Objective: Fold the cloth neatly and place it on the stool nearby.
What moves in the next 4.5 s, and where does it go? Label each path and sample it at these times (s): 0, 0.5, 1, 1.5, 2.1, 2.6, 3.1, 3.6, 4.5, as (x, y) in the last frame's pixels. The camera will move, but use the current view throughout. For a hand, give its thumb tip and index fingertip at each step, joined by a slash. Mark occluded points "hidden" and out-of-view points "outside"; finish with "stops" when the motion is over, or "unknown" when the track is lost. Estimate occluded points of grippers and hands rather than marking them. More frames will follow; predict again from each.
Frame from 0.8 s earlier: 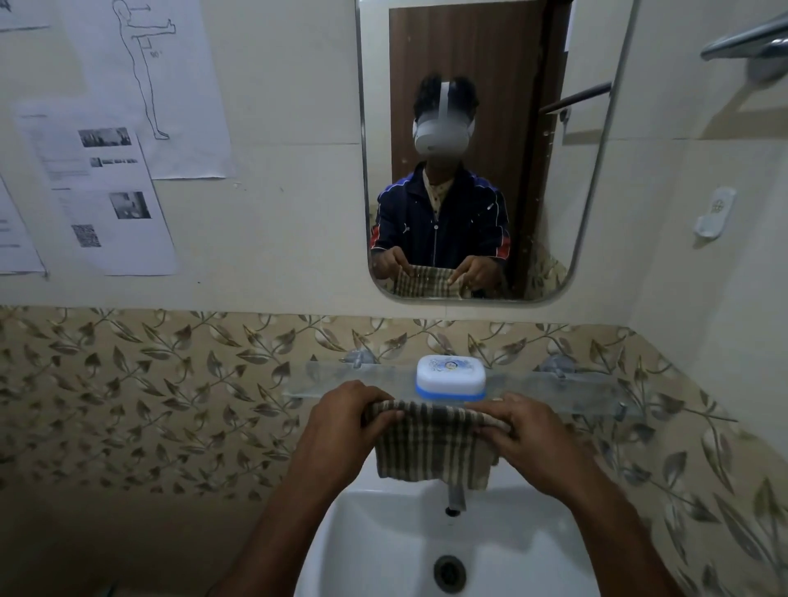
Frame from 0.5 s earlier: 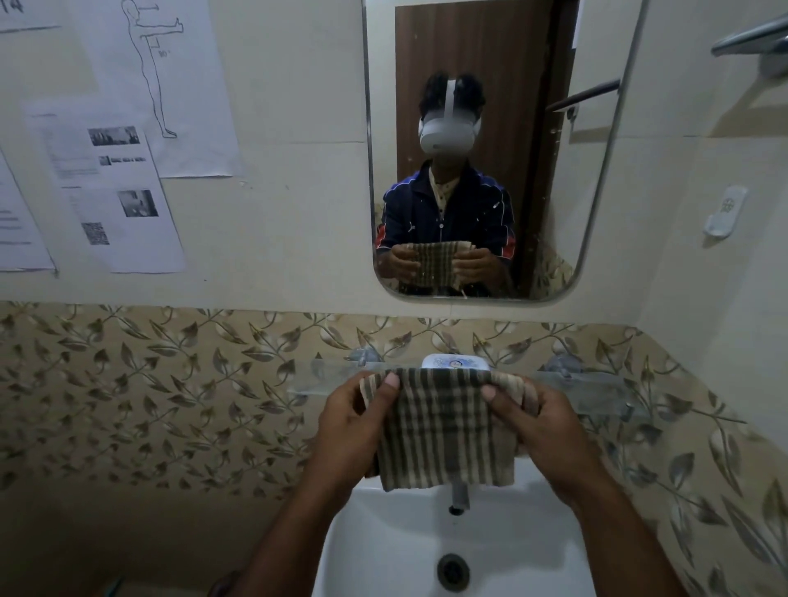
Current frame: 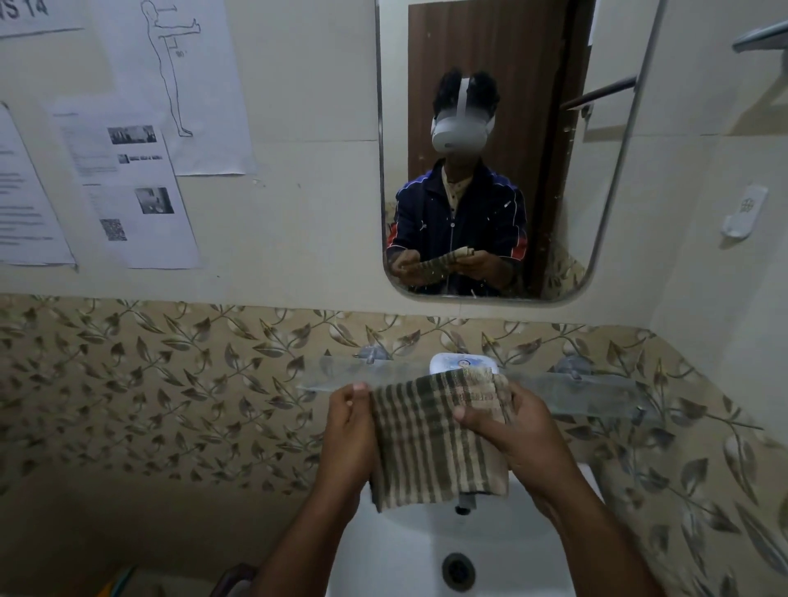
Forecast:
checked cloth: (437, 441) (435, 455) (406, 465) (234, 582) outside outside outside outside outside
left hand: (363, 380)/(378, 387) (424, 422)/(451, 426) (368, 439)/(397, 434) (158, 591)/(203, 558) outside outside outside outside outside
right hand: (454, 412)/(459, 384) (455, 395)/(433, 417) (464, 412)/(413, 427) (274, 521)/(261, 519) outside outside outside outside outside

